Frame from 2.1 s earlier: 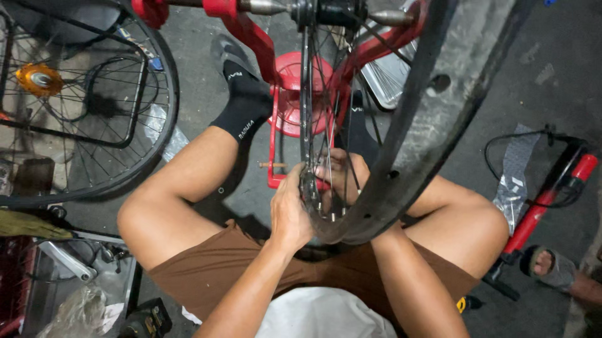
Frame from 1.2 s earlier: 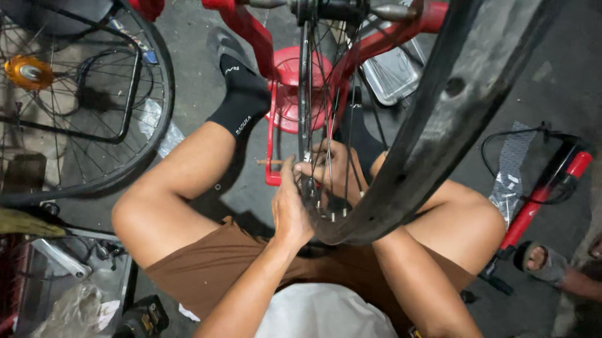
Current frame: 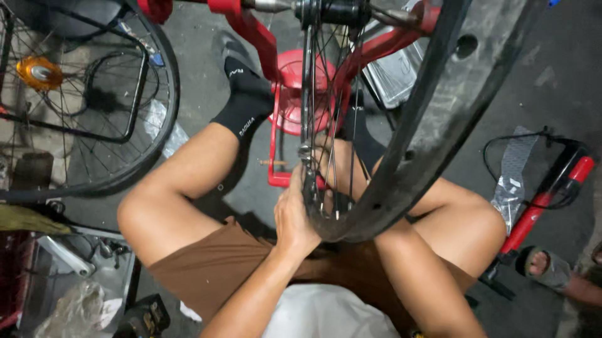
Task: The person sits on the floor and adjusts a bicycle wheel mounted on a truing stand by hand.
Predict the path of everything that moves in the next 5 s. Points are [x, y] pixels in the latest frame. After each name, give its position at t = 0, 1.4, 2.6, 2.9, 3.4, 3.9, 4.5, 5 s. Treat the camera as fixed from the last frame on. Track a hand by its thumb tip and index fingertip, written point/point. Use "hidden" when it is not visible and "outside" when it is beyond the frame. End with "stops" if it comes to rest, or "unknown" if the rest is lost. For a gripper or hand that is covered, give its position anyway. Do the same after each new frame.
black spoked bicycle wheel with black hub: [401, 116] [407, 127] [408, 131] [411, 129] [411, 126] [411, 129] [411, 127] [406, 127]
small round metal spoke wrench: [308, 153] [313, 166] [322, 161] [344, 155] [355, 156] [357, 164] [354, 170] [351, 172]
left hand: [326, 194]/[300, 161] [316, 196]/[290, 158] [340, 236]/[309, 198] [317, 221]/[310, 196] [307, 213]/[294, 180] [313, 216]/[303, 180] [315, 217]/[304, 182] [323, 219]/[306, 189]
right hand: [317, 162]/[314, 160] [311, 169]/[314, 162] [327, 155]/[330, 149] [349, 161]/[355, 156] [347, 161]/[357, 162] [349, 167]/[357, 169] [347, 173]/[356, 174] [347, 176]/[355, 179]

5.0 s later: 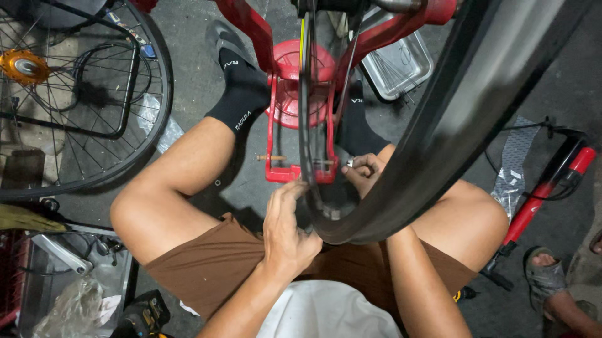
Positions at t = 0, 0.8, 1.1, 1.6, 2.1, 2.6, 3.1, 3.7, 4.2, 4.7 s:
black spoked bicycle wheel with black hub: [408, 116] [407, 116] [408, 116] [408, 117] [404, 116] [395, 116] [402, 119] [396, 120] [394, 118] [407, 116]
small round metal spoke wrench: [350, 163] [349, 165] [349, 164] [349, 165] [349, 167] [348, 165] [351, 168] [348, 168] [341, 159] [313, 157]
left hand: [323, 215]/[305, 184] [327, 215]/[308, 195] [327, 215]/[309, 193] [328, 217]/[312, 196] [326, 205]/[310, 184] [323, 218]/[303, 193] [327, 220]/[313, 200] [318, 198]/[307, 178] [324, 201]/[306, 179] [307, 187]/[301, 163]
right hand: [345, 168]/[354, 171] [343, 169]/[352, 170] [342, 169]/[352, 171] [343, 169]/[353, 171] [346, 171]/[355, 169] [346, 171]/[354, 166] [346, 170]/[352, 164] [347, 168]/[351, 161] [342, 171]/[342, 160] [314, 166]/[315, 150]

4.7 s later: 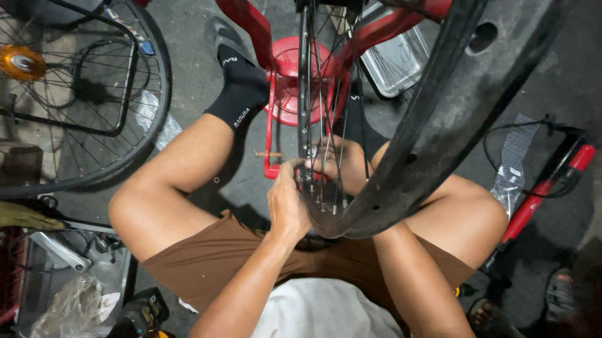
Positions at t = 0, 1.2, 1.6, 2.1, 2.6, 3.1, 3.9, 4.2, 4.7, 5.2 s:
black spoked bicycle wheel with black hub: [404, 113] [396, 112] [404, 111] [410, 109] [409, 97] [409, 103] [401, 105] stops
small round metal spoke wrench: [311, 154] [307, 155] [305, 162] [306, 163] [308, 161] [345, 154] [338, 154] [323, 156] [310, 159] [307, 154]
left hand: [305, 184]/[300, 159] [304, 184]/[287, 156] [308, 189]/[284, 156] [315, 194]/[279, 155] [311, 199]/[281, 154] [314, 194]/[296, 156] [324, 209]/[305, 182] [326, 189]/[292, 153] [320, 187]/[300, 157] [317, 189]/[292, 151]
right hand: [313, 163]/[313, 147] [294, 165]/[313, 155] [299, 171]/[306, 168] [304, 164]/[306, 166] [317, 169]/[314, 169] [347, 160]/[351, 164] [334, 163]/[337, 150] [323, 158]/[324, 146] [310, 158]/[311, 148] [304, 160]/[311, 154]

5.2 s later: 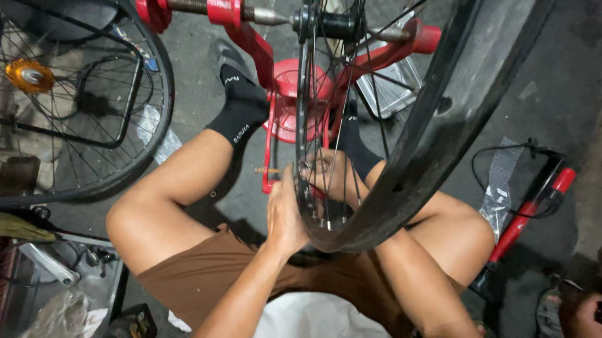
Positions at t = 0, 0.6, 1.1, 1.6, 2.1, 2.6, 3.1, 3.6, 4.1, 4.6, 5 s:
small round metal spoke wrench: [306, 166] [305, 162] [344, 158] [342, 167] [341, 171] [341, 173] stops
left hand: [315, 200]/[292, 163] [319, 215]/[292, 165] [314, 227]/[307, 204] [299, 216]/[292, 184] [304, 221]/[298, 184] [302, 224]/[300, 186] [303, 224]/[302, 188] stops
right hand: [303, 172]/[309, 167] [310, 168]/[310, 171] [340, 164]/[344, 164] [338, 174]/[343, 173] [338, 178]/[343, 176] stops

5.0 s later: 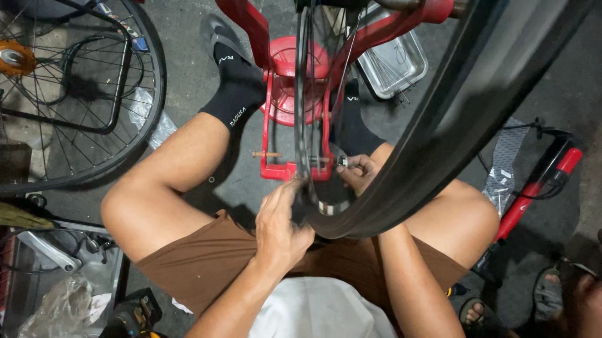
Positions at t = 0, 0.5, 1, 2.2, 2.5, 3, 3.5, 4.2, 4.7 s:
left hand: [307, 213]/[303, 179] [308, 211]/[303, 181] [311, 210]/[304, 182] [311, 209]/[303, 182] [308, 211]/[302, 182] [313, 209]/[304, 184] [317, 210]/[306, 184] [317, 210]/[304, 185] [326, 219]/[308, 194]

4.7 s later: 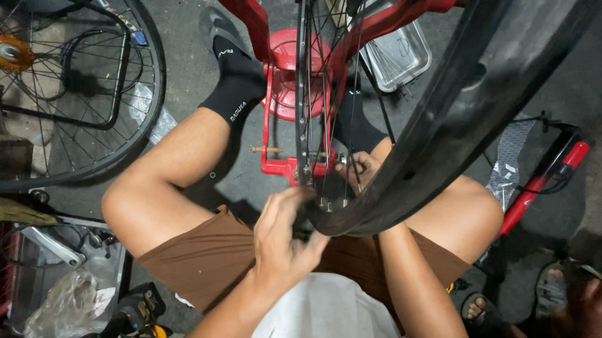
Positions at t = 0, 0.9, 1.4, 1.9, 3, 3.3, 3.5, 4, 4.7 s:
small round metal spoke wrench: [343, 161] [358, 156] hidden hidden hidden hidden hidden hidden hidden
left hand: [327, 217]/[309, 190] [309, 208]/[304, 177] [316, 209]/[307, 185] [313, 207]/[307, 183] [316, 208]/[306, 183] [319, 209]/[306, 187] [321, 211]/[307, 189] stops
right hand: [339, 165]/[346, 167] [345, 157]/[348, 151] [324, 157]/[327, 144] [319, 160]/[319, 151] [318, 161]/[322, 155] [319, 163]/[321, 153] [319, 161]/[322, 151] [318, 161]/[320, 147] [323, 160]/[317, 150]

